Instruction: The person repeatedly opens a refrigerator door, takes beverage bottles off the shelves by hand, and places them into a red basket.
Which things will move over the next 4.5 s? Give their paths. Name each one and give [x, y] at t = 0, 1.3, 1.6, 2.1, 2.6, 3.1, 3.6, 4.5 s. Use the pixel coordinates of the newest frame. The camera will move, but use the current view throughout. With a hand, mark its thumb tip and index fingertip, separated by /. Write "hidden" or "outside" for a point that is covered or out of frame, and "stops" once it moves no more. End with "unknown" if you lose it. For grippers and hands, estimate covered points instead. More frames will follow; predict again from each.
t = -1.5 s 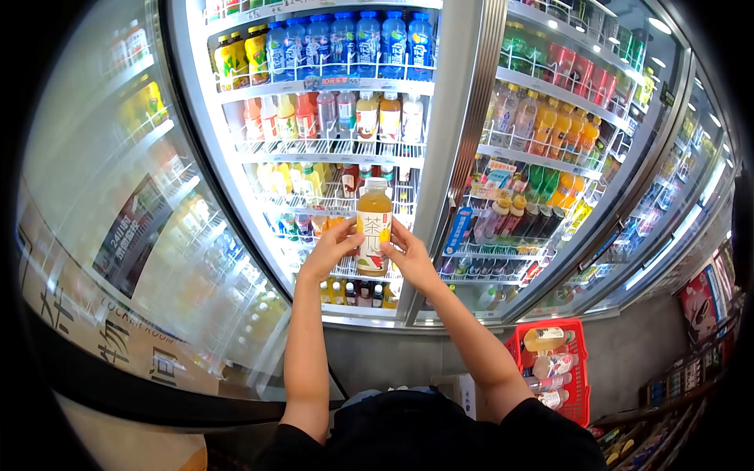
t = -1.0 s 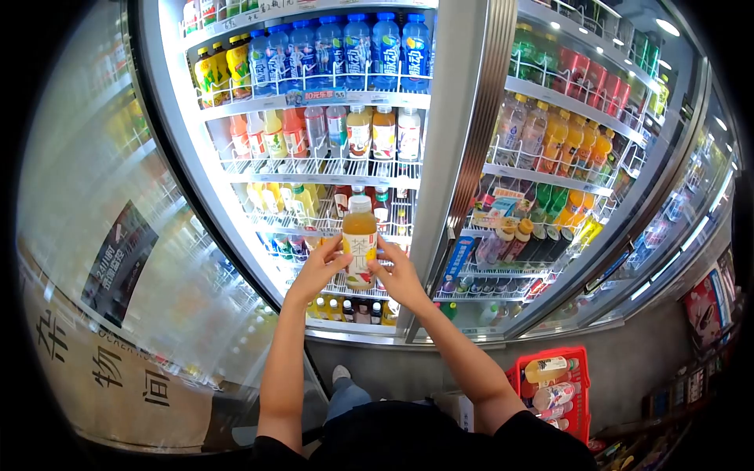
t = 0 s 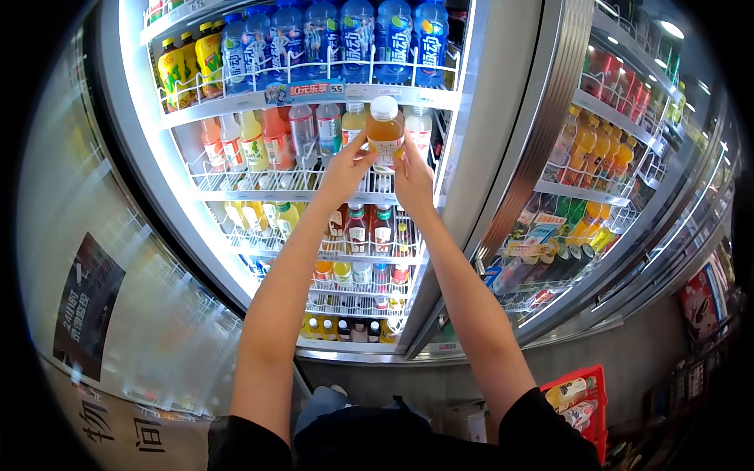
left hand: [377, 157]/[370, 129] [380, 211]/[378, 196] [393, 258]/[395, 244] [485, 350]/[488, 339] [482, 424]/[489, 417] [514, 450]/[520, 443] [573, 457]/[576, 451] [569, 451]/[569, 444]
right hand: [397, 157]/[408, 126] [392, 226]/[400, 199] [428, 277]/[423, 253] [546, 368]/[542, 350] [551, 444]/[555, 429] [569, 470]/[573, 459] outside/[580, 467] [573, 456]/[569, 455]

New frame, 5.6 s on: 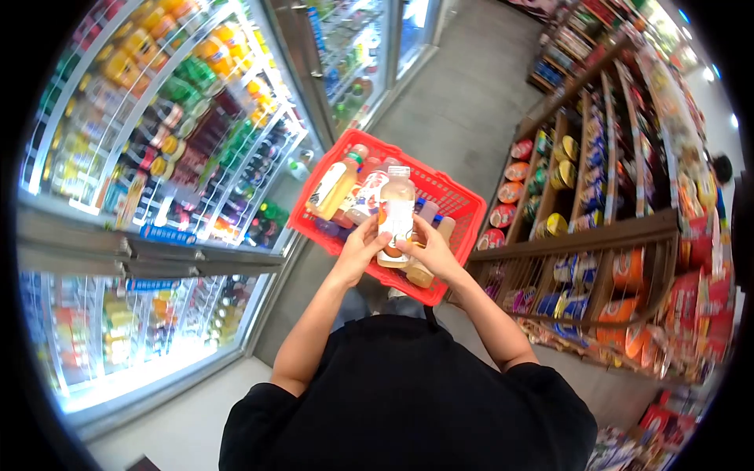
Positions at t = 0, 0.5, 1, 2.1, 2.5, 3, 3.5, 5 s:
pale yellow tea bottle with white and orange label: [396, 218] [288, 235] [180, 276] [163, 299] [160, 284] [174, 328] [209, 384] [154, 418]
glass refrigerator door: [141, 330] [141, 330] [141, 330] [96, 378] [90, 384] [127, 441] outside outside
left hand: [389, 233]/[383, 216] [282, 263]/[272, 240] [172, 299]/[170, 284] [120, 276]/[139, 281] [130, 296]/[152, 303] [170, 367]/[194, 374] [223, 420]/[216, 418] [167, 427]/[153, 407]
right hand: [397, 243]/[403, 215] [285, 261]/[281, 235] [178, 300]/[174, 277] [165, 327]/[160, 301] [164, 310]/[157, 282] [185, 352]/[172, 322] [228, 404]/[206, 376] [172, 436]/[147, 409]

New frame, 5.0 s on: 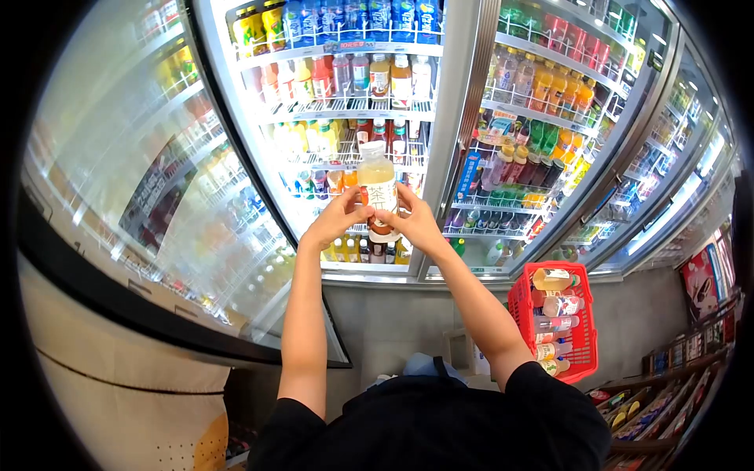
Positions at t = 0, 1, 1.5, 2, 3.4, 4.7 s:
pale yellow tea bottle with white and orange label: [378, 192] [386, 123] [379, 82] [381, 69] [377, 85] [377, 85]
left hand: [372, 207]/[369, 189] [381, 131]/[380, 121] [373, 96]/[368, 83] [374, 79]/[369, 68] [395, 115]/[392, 106] [511, 266]/[515, 263]
right hand: [378, 215]/[385, 184] [391, 132]/[400, 112] [383, 97]/[389, 77] [382, 80]/[387, 64] [409, 121]/[412, 106] [556, 307]/[561, 301]

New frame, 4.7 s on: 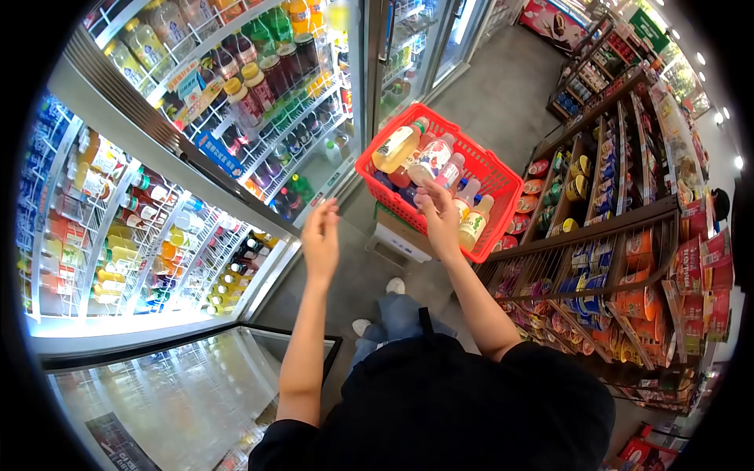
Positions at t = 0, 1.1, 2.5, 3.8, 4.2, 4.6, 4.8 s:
whitish tea bottle with red and white label: [431, 159] [437, 153] [414, 146] [197, 171] [211, 173] [228, 209] [240, 241]
glass refrigerator door: [177, 400] [177, 400] [177, 400] [81, 266] [82, 271] [113, 320] [137, 335]
left hand: [332, 213]/[333, 201] [444, 160]/[432, 145] [415, 158]/[400, 135] [157, 172]/[180, 182] [163, 186]/[182, 201] [189, 257]/[213, 271] [211, 312]/[240, 314]
right hand: [423, 197]/[424, 182] [451, 156]/[455, 150] [420, 153]/[418, 141] [190, 186]/[193, 171] [207, 190]/[208, 174] [235, 229]/[226, 207] [254, 263]/[241, 240]

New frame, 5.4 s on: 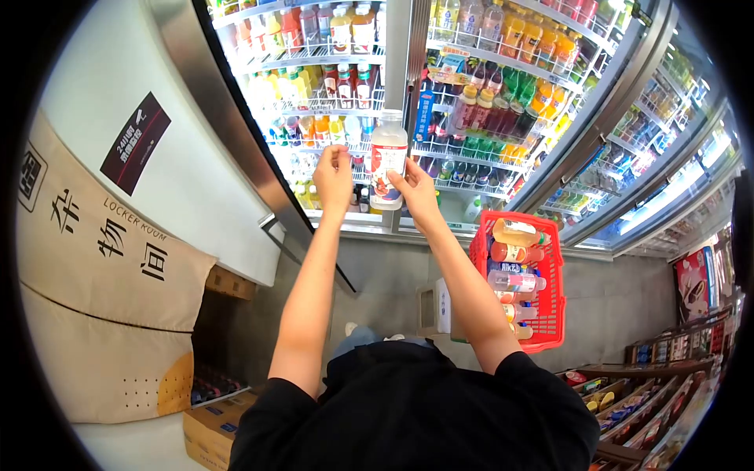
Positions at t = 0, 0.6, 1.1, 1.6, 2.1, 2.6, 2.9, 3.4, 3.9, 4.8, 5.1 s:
whitish tea bottle with red and white label: [388, 160] [336, 143] [297, 120] [310, 83] [351, 51] [361, 34] [365, 25] [366, 17] [379, 27] stops
left hand: [341, 154]/[342, 151] [271, 167]/[275, 165] [277, 123]/[284, 121] [291, 96]/[300, 91] [338, 55]/[342, 54] [353, 47]/[358, 44] [355, 35]/[359, 31] [362, 28]/[363, 22] [370, 36]/[369, 29] [350, 55]/[352, 53] [374, 71]/[376, 69]
right hand: [389, 174]/[394, 156] [336, 154]/[343, 140] [294, 132]/[304, 119] [307, 91]/[318, 81] [349, 58]/[365, 50] [357, 45]/[375, 36] [361, 38]/[377, 25] [372, 30]/[379, 14] [374, 39]/[387, 30] [355, 66]/[354, 55] [395, 81]/[395, 75]

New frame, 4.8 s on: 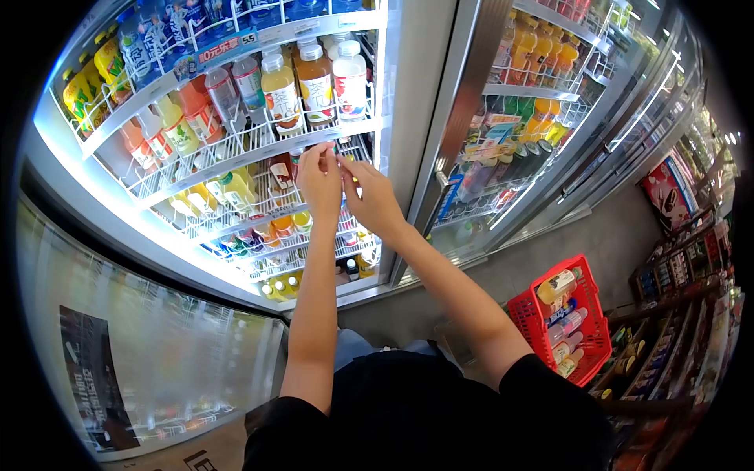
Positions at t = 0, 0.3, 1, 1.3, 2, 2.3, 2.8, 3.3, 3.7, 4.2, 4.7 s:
slim clear bottle with pink label: [565, 326] [565, 326] [565, 326] [565, 326] [565, 326] [565, 326] [569, 325] [575, 327] [595, 318] [564, 271] [484, 228]
left hand: [329, 150]/[330, 144] [392, 181]/[392, 175] [519, 297]/[521, 292] [518, 328]/[520, 322] [579, 325]/[578, 319] [577, 335]/[576, 321] [572, 334]/[568, 317] [585, 340]/[577, 321] [599, 327]/[593, 309] [567, 282]/[558, 260] [423, 210]/[415, 209]
right hand: [352, 177]/[343, 155] [436, 197]/[431, 183] [554, 303]/[555, 291] [559, 340]/[562, 327] [599, 348]/[599, 340] [588, 337]/[586, 332] [573, 327]/[568, 325] [581, 332]/[581, 328] [605, 324]/[605, 315] [574, 284]/[568, 268] [495, 243]/[484, 222]

